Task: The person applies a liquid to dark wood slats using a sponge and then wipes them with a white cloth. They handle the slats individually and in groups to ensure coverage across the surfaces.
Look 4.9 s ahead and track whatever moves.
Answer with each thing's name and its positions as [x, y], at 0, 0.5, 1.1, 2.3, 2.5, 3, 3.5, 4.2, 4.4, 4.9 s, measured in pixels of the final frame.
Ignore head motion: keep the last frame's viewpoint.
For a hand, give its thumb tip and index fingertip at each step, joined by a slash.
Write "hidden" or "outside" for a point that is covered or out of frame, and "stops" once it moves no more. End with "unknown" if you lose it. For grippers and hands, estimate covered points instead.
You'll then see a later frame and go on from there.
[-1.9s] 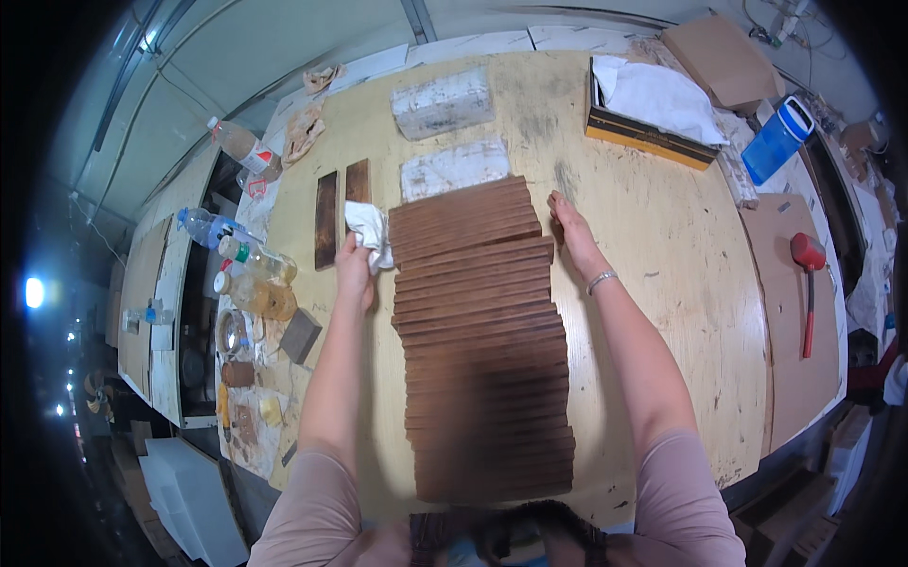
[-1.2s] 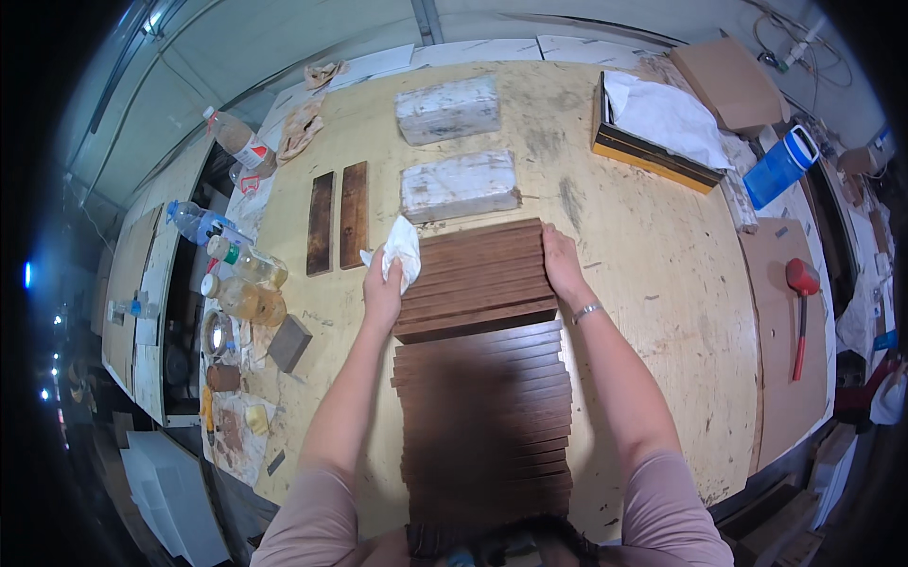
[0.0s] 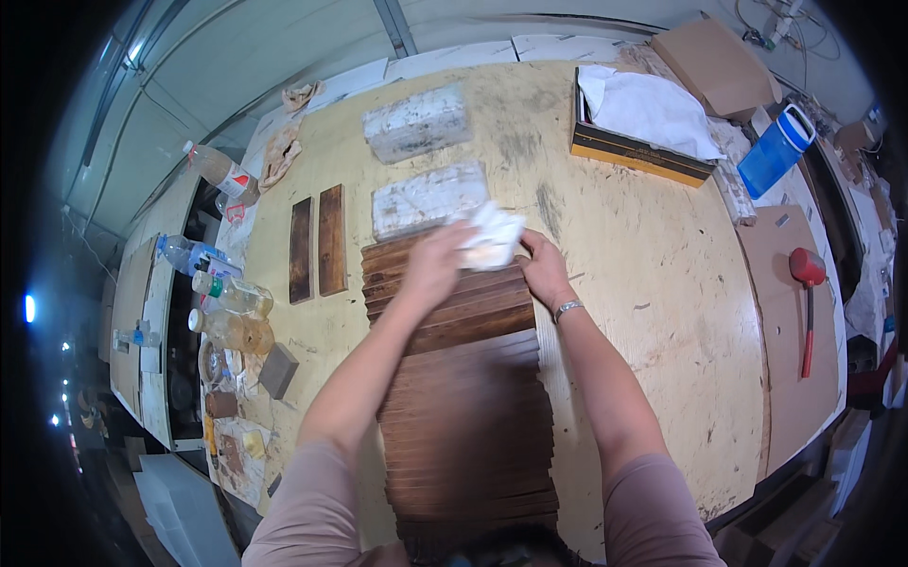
white cloth: [488, 237] [441, 176] [496, 239] [340, 280] [340, 255] [398, 262] [389, 258] [521, 259] [509, 260] [444, 280]
left hand: [451, 250]/[468, 229] [428, 181]/[426, 166] [460, 250]/[487, 234] [328, 289]/[331, 273] [332, 268]/[328, 243] [381, 272]/[378, 264] [373, 267]/[367, 248] [502, 267]/[504, 259] [499, 264]/[493, 251] [417, 297]/[441, 297]
right hand: [517, 253]/[512, 231] [517, 257]/[509, 228] [515, 260]/[509, 242] [501, 321]/[513, 252] [502, 317]/[513, 244] [495, 317]/[508, 241] [495, 316]/[512, 243] [495, 317]/[501, 269] [496, 315]/[503, 261] [493, 315]/[509, 244]

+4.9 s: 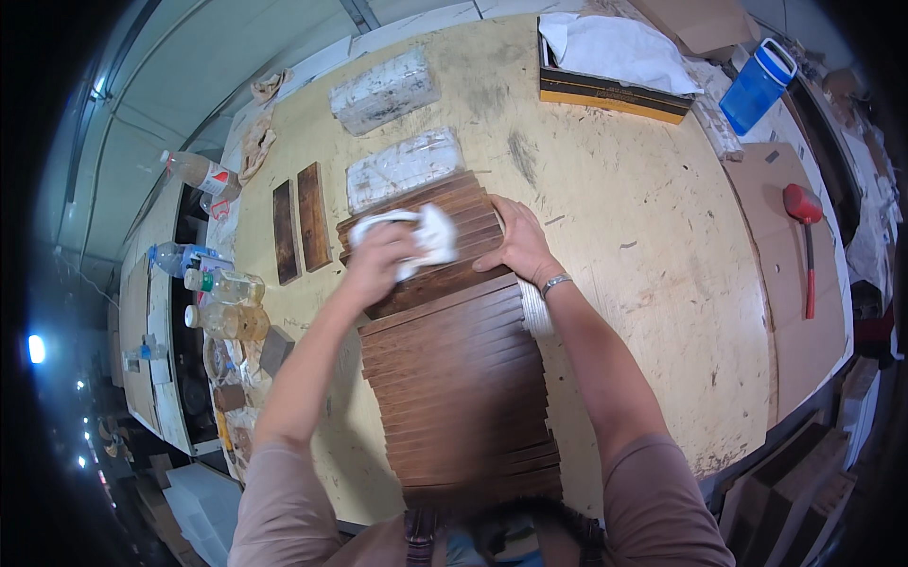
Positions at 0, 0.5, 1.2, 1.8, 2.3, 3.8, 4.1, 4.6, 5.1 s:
white cloth: [417, 237] [354, 404] [354, 404] [354, 404] [354, 404] [312, 316] [474, 241] [417, 252] [335, 257]
yellow sponge: [263, 429] [263, 429] [257, 415] [478, 208] [472, 194] [256, 412] stops
left hand: [398, 259]/[421, 256] [316, 386]/[315, 379] [269, 410]/[254, 409] [472, 222]/[471, 186] [467, 211]/[458, 178] [318, 315]/[312, 291] [455, 253]/[455, 233] [413, 271]/[405, 259] [335, 246]/[334, 240]
right hand: [476, 268]/[485, 197] [500, 257]/[499, 192] [487, 263]/[488, 199] [473, 265]/[482, 207] [473, 262]/[483, 202] [492, 267]/[495, 196] stops

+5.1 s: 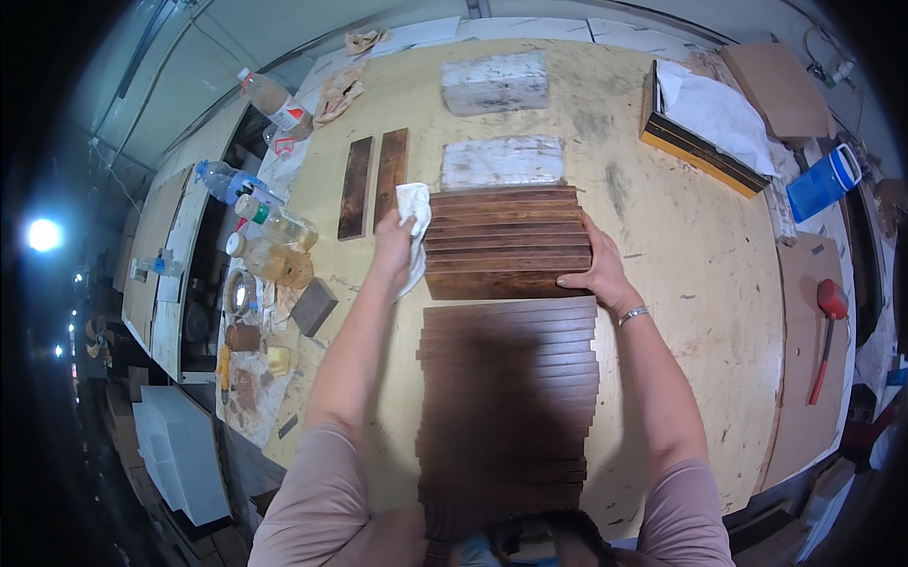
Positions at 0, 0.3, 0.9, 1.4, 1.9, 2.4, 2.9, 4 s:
white cloth: [413, 227] [558, 173] [510, 195] [409, 219] [410, 198] [416, 193] [511, 211] [456, 239]
left hand: [409, 216]/[408, 210] [533, 182]/[547, 152] [506, 223]/[534, 204] [418, 229]/[420, 207] [414, 200]/[421, 185] [409, 203]/[429, 188] [504, 234]/[531, 222] [448, 265]/[471, 261]

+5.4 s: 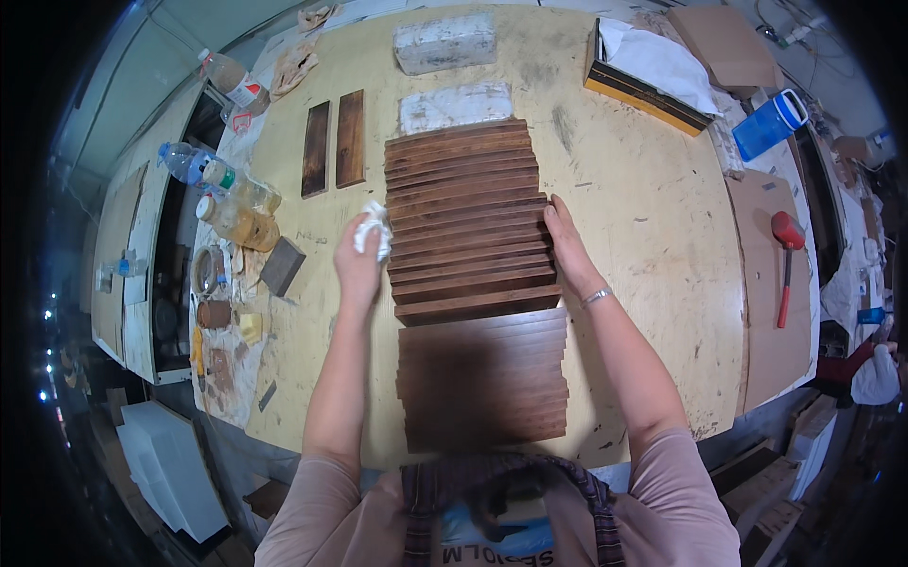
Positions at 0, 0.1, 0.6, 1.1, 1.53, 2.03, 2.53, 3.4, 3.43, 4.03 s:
white cloth: [373, 230] [370, 234] [466, 253] [504, 233] [511, 230] [522, 228] [481, 227] [466, 221] [478, 222] [456, 203]
left hand: [375, 231]/[369, 218] [370, 224]/[369, 209] [472, 272]/[484, 253] [510, 245]/[523, 236] [517, 240]/[522, 236] [531, 236]/[535, 235] [480, 231]/[486, 220] [486, 228]/[483, 220] [499, 225]/[497, 217] [470, 205]/[469, 200]
right hand: [540, 215]/[553, 200] [541, 240]/[566, 211] [517, 272]/[553, 225] [518, 266]/[541, 224] [513, 266]/[538, 226] [510, 266]/[538, 224] [507, 250]/[545, 202] [510, 244]/[541, 196] [508, 246]/[536, 197] [508, 252]/[540, 199]

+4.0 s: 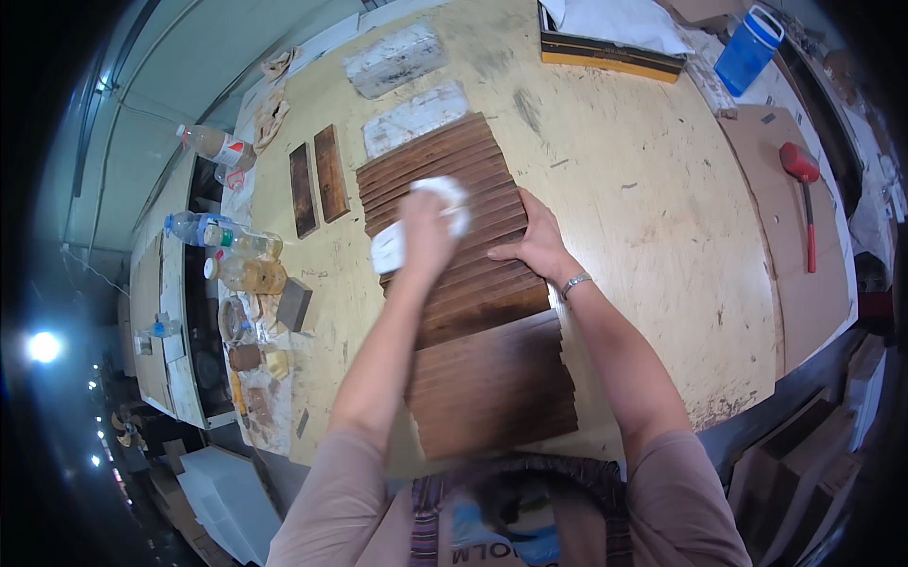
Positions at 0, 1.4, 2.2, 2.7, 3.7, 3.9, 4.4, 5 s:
white cloth: [433, 215] [356, 255] [383, 352] [386, 326] [410, 260] [422, 247] stops
bunch of dark wood slats: [463, 266] [467, 266] [465, 269] [458, 248] [457, 241] [454, 239] [453, 240] [461, 236]
bunch of dark wood slats: [491, 386] [491, 386] [491, 386] [486, 353] stops
left hand: [447, 214]/[444, 209] [344, 252]/[346, 238] [371, 366]/[370, 352] [402, 341]/[396, 324] [411, 261]/[414, 254] [446, 244]/[450, 238] [460, 237]/[461, 232] [441, 246]/[444, 241]
right hand: [493, 251]/[517, 190] [499, 252]/[515, 189] [518, 236]/[546, 189] [520, 300]/[545, 253] [483, 264]/[501, 207] stops

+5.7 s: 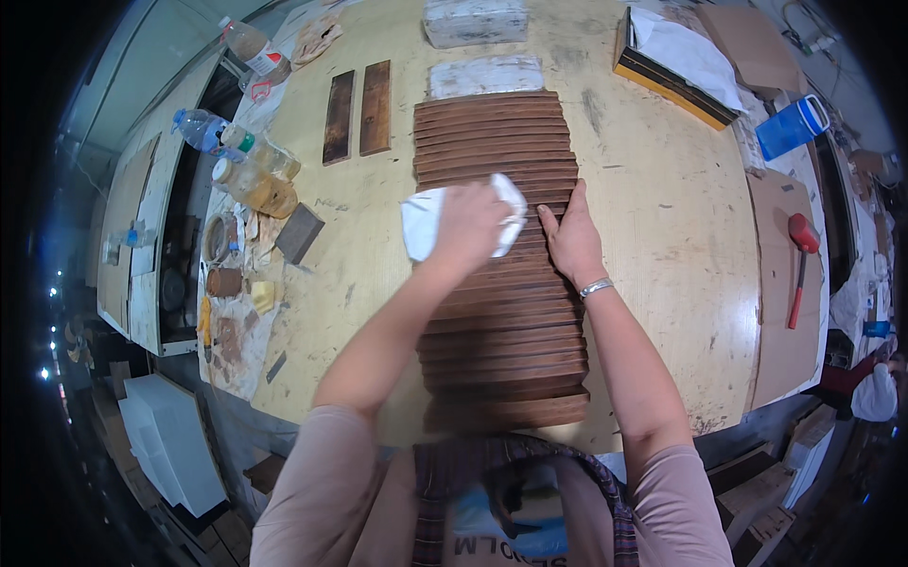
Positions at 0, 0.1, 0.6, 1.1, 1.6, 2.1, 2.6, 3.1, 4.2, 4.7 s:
white cloth: [457, 217] [448, 217] [445, 216] [457, 220] [489, 206] [357, 259] [418, 215] [369, 324] [374, 313] [476, 270]
bunch of dark wood slats: [502, 326] [502, 326] [502, 326] [502, 326] [502, 326] [502, 326] [502, 326] [502, 326] [499, 338] [499, 348]
left hand: [494, 221]/[500, 213] [453, 227]/[456, 221] [462, 226]/[464, 218] [499, 222]/[506, 216] [536, 215]/[544, 210] [335, 243]/[341, 235] [418, 209]/[418, 197] [360, 320]/[351, 298] [366, 329]/[377, 308] [465, 274]/[474, 270]
right hand: [542, 210]/[584, 183] [542, 211]/[586, 185] [544, 209]/[587, 182] [538, 228]/[581, 193] [529, 248]/[575, 199] [562, 205]/[590, 187] [561, 179]/[576, 169] [563, 389]/[606, 322] [550, 374]/[595, 321] [533, 276]/[559, 233]

